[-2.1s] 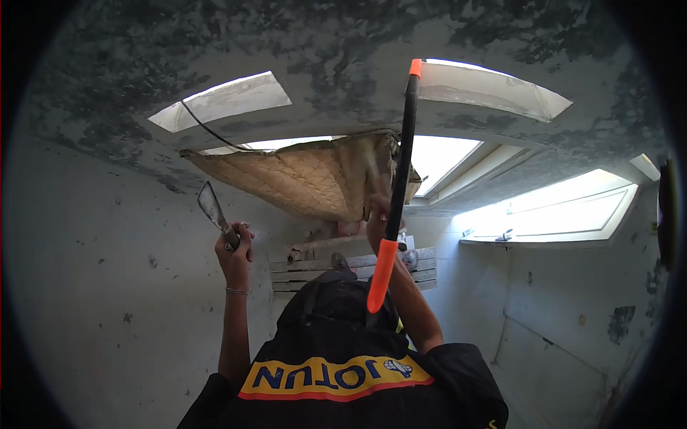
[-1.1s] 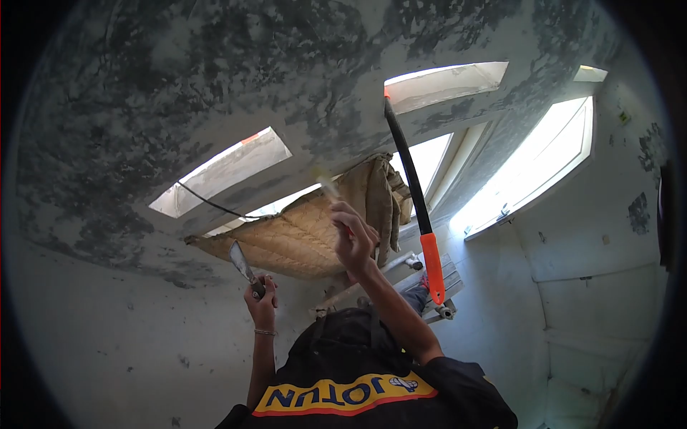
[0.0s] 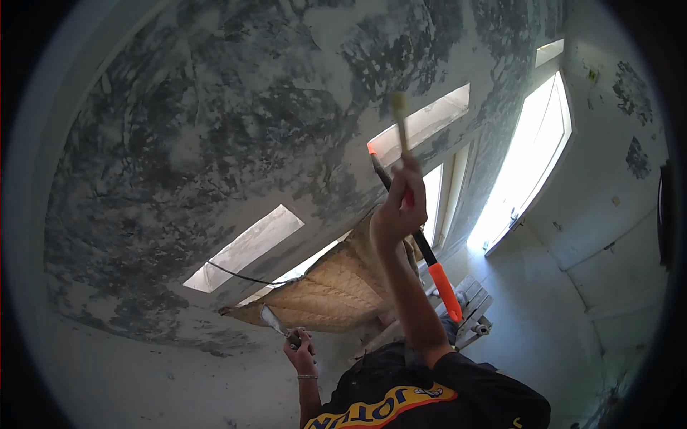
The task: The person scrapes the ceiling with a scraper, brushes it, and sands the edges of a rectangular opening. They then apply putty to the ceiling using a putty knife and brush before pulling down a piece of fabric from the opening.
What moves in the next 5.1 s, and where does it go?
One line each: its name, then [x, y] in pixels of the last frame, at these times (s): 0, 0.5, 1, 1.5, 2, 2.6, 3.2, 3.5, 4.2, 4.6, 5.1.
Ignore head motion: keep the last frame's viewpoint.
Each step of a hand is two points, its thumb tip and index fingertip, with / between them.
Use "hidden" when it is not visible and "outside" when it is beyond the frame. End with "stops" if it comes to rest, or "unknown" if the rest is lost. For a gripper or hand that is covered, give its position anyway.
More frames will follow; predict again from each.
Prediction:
metal scraper with dark handle: [281, 328] [283, 333] [290, 349] [301, 347] [344, 345] [296, 305] [443, 165] [430, 118] [424, 119] [427, 127] [417, 127]
paintbrush with red-tipped wooden handle: [405, 148] [369, 213] [310, 226] [319, 228] [361, 310] [359, 315] [375, 341] [417, 340] [426, 332] [429, 330] [436, 322]
left hand: [301, 330]/[303, 331] [301, 334]/[304, 337] [307, 347]/[310, 349] [320, 343]/[323, 344] [347, 333]/[348, 333] [309, 316]/[304, 317] [415, 176]/[412, 171] [417, 129]/[416, 126] [419, 130]/[410, 124] [412, 133]/[407, 116] [428, 156]/[426, 133]
right hand: [403, 173]/[395, 169] [370, 240]/[365, 237] [327, 255]/[321, 256] [325, 262]/[323, 260] [358, 297]/[356, 298] [362, 289]/[358, 298] [400, 321]/[391, 328] [436, 324]/[425, 327] [438, 311]/[426, 320] [447, 310]/[431, 319] [467, 302]/[451, 308]

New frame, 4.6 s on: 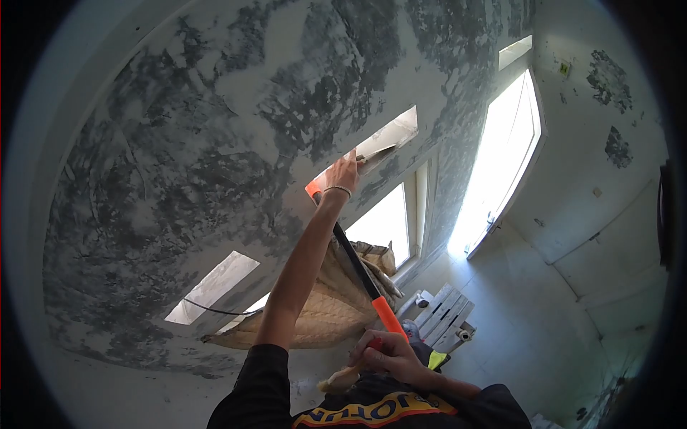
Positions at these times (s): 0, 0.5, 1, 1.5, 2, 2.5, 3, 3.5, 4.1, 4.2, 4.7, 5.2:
metal scraper with dark handle: [374, 157] [359, 161] stops
paintbrush with red-tipped wooden handle: [352, 369] [352, 365] [291, 355] [247, 385] [253, 387] [259, 382] [261, 364] [271, 359] [270, 362] [274, 371] [270, 381] [270, 386]
folded gray sandpaper: hidden hidden hidden [262, 376] [267, 370] [268, 373] [270, 363] [281, 344] [306, 281] [289, 255] [271, 257] [275, 265]
left hand: [356, 166]/[351, 148] [361, 198]/[359, 174] [306, 371]/[299, 368] [231, 381]/[243, 379] [240, 382]/[252, 371] [268, 378]/[267, 375] [276, 368]/[273, 362] [281, 355]/[278, 352] [272, 352]/[276, 351] [276, 360]/[281, 360] [273, 372]/[278, 373] [273, 376]/[278, 377]
right hand: [367, 353]/[356, 359] [380, 350]/[368, 352] [287, 353]/[282, 349] [262, 380]/[254, 368] [270, 376]/[265, 362] [265, 383]/[263, 373] [275, 361]/[272, 369] [281, 333]/[280, 337] [304, 283]/[303, 277] [289, 259]/[288, 253] [258, 277]/[268, 258] [262, 284]/[274, 262]

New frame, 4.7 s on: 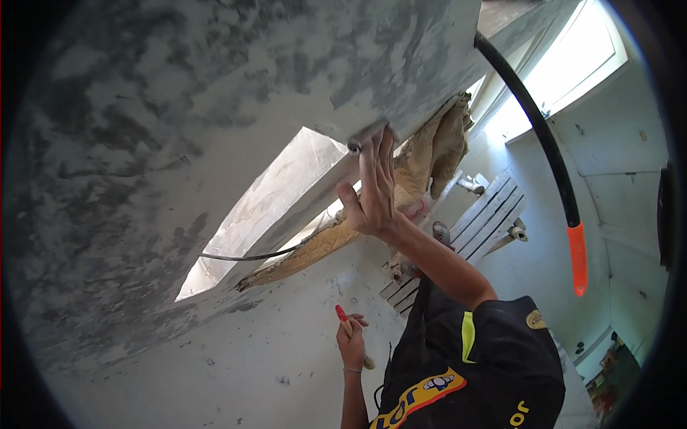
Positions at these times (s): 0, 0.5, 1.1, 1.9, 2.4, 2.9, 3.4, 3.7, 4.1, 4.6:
paintbrush with red-tipped wooden handle: [352, 334] [350, 338] [348, 342] [350, 342] [351, 346] [355, 348] [356, 350] [355, 350] [351, 351] [346, 353]
folded gray sandpaper: [368, 135] [368, 150] [378, 141] [377, 131] [382, 134] [386, 141] [392, 125] [369, 144] [338, 184] [342, 190]
left hand: [355, 321]/[360, 319] [353, 323]/[359, 322] [349, 327]/[356, 325] [352, 328]/[359, 324] [353, 333]/[360, 329] [358, 334]/[364, 329] [358, 337]/[366, 333] [356, 337]/[363, 333] [352, 338]/[359, 333] [346, 338]/[353, 335]
right hand: [341, 183]/[360, 137] [343, 192]/[365, 144] [353, 193]/[367, 136] [351, 185]/[366, 136] [354, 187]/[367, 137] [360, 188]/[375, 143] [352, 180]/[383, 128] [337, 198]/[358, 152] [306, 227]/[327, 183] [325, 229]/[336, 191]

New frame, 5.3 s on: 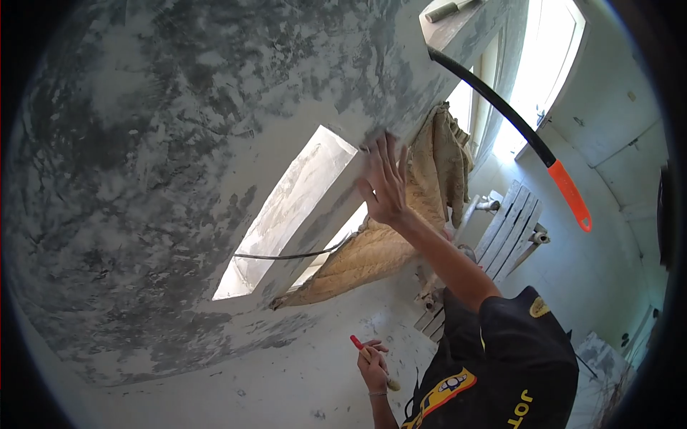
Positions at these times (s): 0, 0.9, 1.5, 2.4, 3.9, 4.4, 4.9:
paintbrush with red-tipped wooden handle: [372, 361] [383, 350] [382, 350] [379, 352] [368, 359] [357, 369] [355, 366]
folded gray sandpaper: [377, 140] [360, 103] [358, 106] [363, 120] [318, 87] [276, 144] [352, 84]
left hand: [370, 346]/[378, 343] [382, 335]/[389, 332] [380, 334]/[388, 331] [377, 337]/[385, 333] [362, 344]/[369, 340] [349, 354]/[359, 349] [348, 351]/[357, 347]
right hand: [365, 177]/[380, 138] [347, 158]/[349, 107] [351, 163]/[350, 110] [369, 166]/[354, 128] [321, 145]/[303, 94] [278, 205]/[273, 152] [316, 150]/[333, 99]

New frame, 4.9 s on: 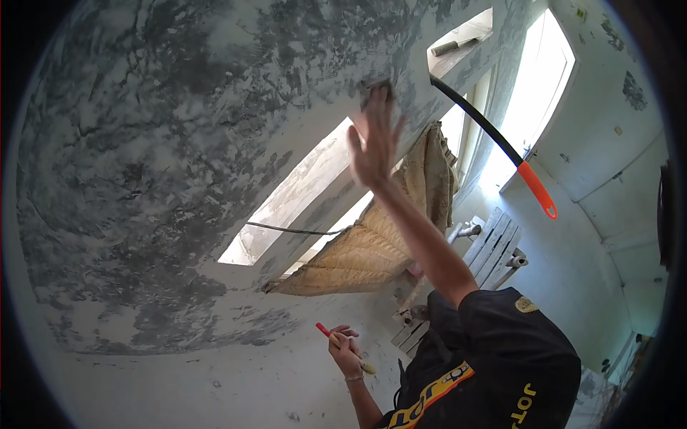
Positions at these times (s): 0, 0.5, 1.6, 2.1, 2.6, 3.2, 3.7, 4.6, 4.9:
folded gray sandpaper: [376, 91] [318, 127] [336, 117] [386, 90] [307, 126] [285, 159] [312, 126] [241, 172] [261, 171]
left hand: [338, 331]/[347, 328] [343, 335]/[350, 331] [337, 319]/[346, 318] [341, 321]/[350, 318] [341, 318]/[349, 315] [330, 332]/[338, 328] [325, 332]/[332, 329] unknown
right hand: [341, 136]/[362, 99] [284, 184]/[321, 136] [305, 159]/[342, 118] [355, 124]/[387, 97] [287, 188]/[296, 138] [288, 199]/[280, 161] [289, 176]/[301, 128] [253, 225]/[232, 190] [259, 222]/[247, 181]

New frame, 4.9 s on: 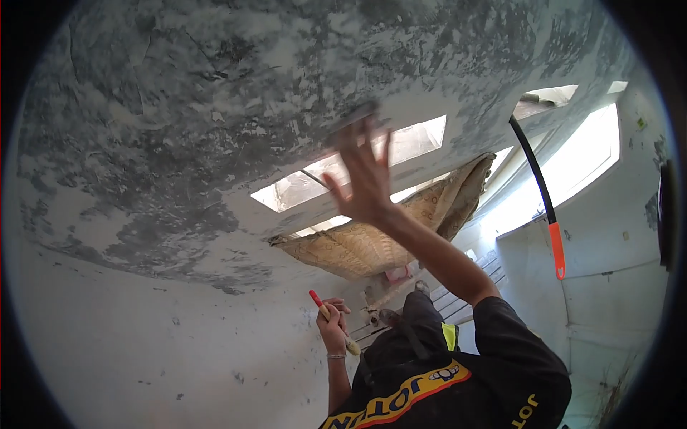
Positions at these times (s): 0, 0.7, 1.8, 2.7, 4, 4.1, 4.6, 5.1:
paintbrush with red-tipped wooden handle: [334, 323] [332, 323] [317, 339] [311, 343] [314, 347] [317, 349] [302, 360] [307, 331]
folded gray sandpaper: [353, 122] [391, 124] [227, 184] [242, 131] [308, 94] [243, 91] [245, 66] [366, 96]
left hand: [329, 304]/[339, 302] [328, 305]/[339, 303] [308, 325]/[320, 322] [303, 326]/[314, 323] [302, 332]/[314, 330] [305, 332]/[316, 329] [284, 345]/[296, 340] [291, 315]/[301, 310]
right hand: [324, 172]/[335, 126] [359, 165]/[373, 127] [249, 231]/[222, 200] [236, 192]/[221, 147] [283, 163]/[285, 106] [233, 171]/[220, 109] [254, 139]/[248, 68] [363, 141]/[355, 91]

